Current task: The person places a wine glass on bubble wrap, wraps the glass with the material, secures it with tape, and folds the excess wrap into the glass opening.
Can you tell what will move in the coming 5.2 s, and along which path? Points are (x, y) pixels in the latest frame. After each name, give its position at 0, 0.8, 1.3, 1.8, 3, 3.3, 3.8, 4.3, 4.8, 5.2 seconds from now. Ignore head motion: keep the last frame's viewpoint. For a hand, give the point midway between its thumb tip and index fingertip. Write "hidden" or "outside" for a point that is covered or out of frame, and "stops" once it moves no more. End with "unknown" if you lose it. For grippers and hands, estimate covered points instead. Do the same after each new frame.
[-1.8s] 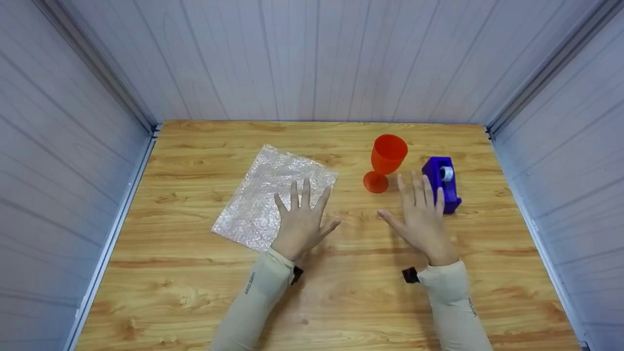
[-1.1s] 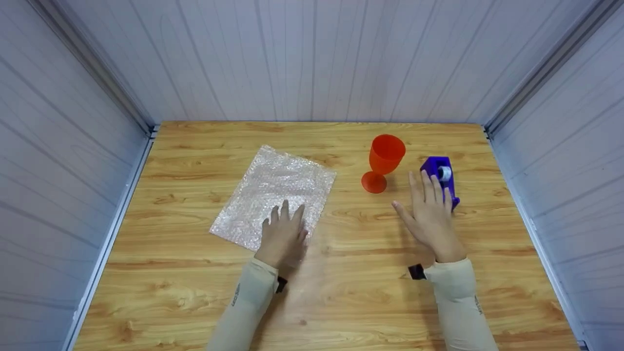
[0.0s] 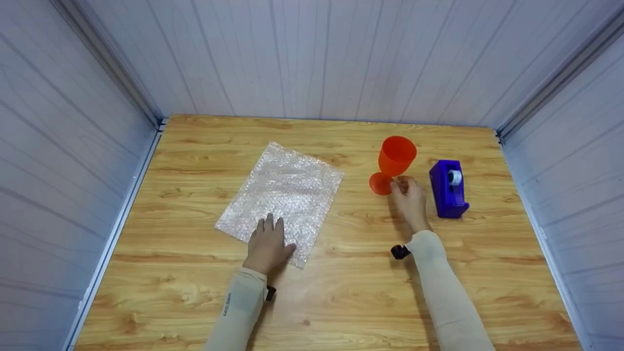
clear bubble wrap sheet: (282, 201) (287, 204) (293, 206) (307, 210) (337, 217) (346, 217) stops
orange plastic wine glass: (392, 165) (390, 162) (397, 163) (402, 165) (409, 184) (410, 184) (407, 181) (393, 184) (382, 188) (370, 190)
right hand: (391, 179) (379, 172) (385, 173) (391, 176) (395, 197) (395, 198) (391, 199) (380, 207) (372, 211) (361, 213)

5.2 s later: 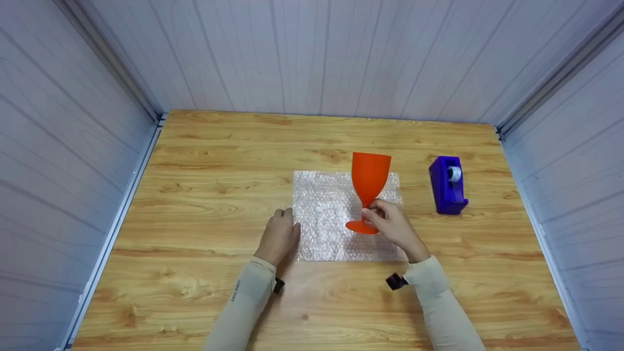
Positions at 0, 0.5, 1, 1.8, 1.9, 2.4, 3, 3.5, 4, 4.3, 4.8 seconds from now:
orange plastic wine glass: (369, 189) (339, 192) (317, 193) (307, 197) (307, 197) (308, 198) stops
left hand: (291, 216) (287, 213) (282, 212) (280, 210) (281, 210) (289, 196) (294, 186) (297, 188) (298, 188) (299, 188) (303, 186)
right hand: (360, 212) (333, 215) (312, 216) (302, 218) (302, 219) (304, 218) (305, 219) (305, 219) (309, 208) (309, 197) (309, 198)

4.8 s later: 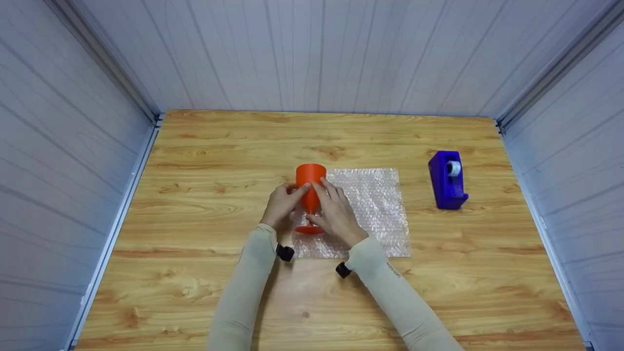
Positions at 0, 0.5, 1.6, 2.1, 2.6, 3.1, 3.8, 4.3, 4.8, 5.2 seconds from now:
orange plastic wine glass: (311, 196) (314, 196) (319, 196) (322, 196) (325, 196) (328, 196) (330, 196) (332, 196) stops
left hand: (302, 183) (306, 183) (303, 180) (305, 180) (310, 179) (314, 178) (318, 181) (321, 180) (324, 180) (326, 180)
right hand: (308, 196) (312, 193) (322, 188) (329, 188) (330, 187) (333, 187) (334, 187) (337, 187) stops

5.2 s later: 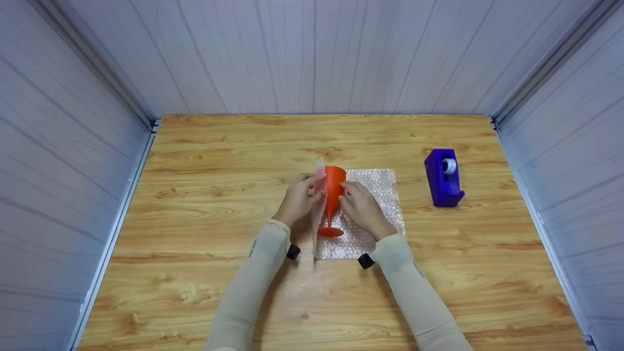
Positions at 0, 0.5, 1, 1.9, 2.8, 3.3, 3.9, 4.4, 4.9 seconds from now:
orange plastic wine glass: (333, 197) (336, 198) (337, 198) (339, 198) (342, 198) (342, 198) (344, 198) stops
left hand: (323, 182) (324, 181) (324, 182) (330, 182) (332, 180) (336, 180) (338, 180) (347, 180) (349, 180)
right hand: (337, 188) (340, 188) (340, 191) (344, 194) (346, 194) (346, 194) (348, 193) (356, 195) (357, 195)

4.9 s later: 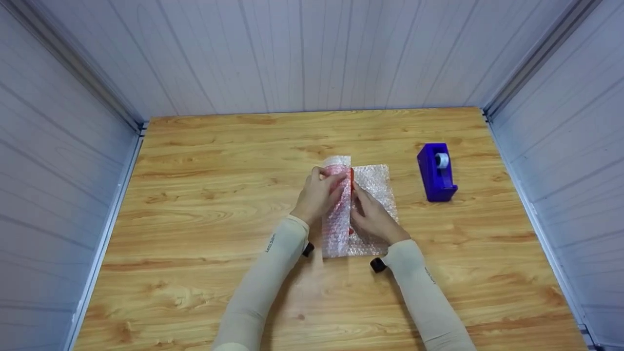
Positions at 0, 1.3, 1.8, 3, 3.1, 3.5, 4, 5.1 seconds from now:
orange plastic wine glass: (341, 196) (346, 196) (349, 196) stops

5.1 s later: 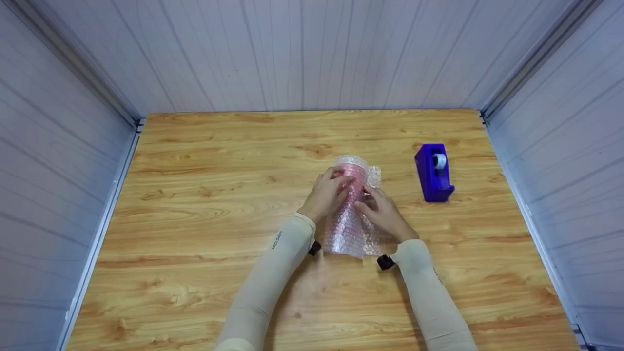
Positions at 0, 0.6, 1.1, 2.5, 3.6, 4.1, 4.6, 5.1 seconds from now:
clear bubble wrap sheet: (353, 208) (353, 208) (355, 207) (358, 208) (362, 207) stops
orange plastic wine glass: (351, 195) (352, 195) (354, 196) (357, 196) (362, 196) stops
left hand: (349, 181) (350, 180) (352, 179) (360, 181) (365, 184) stops
right hand: (356, 192) (359, 190) (360, 190) (364, 184) (371, 185) stops

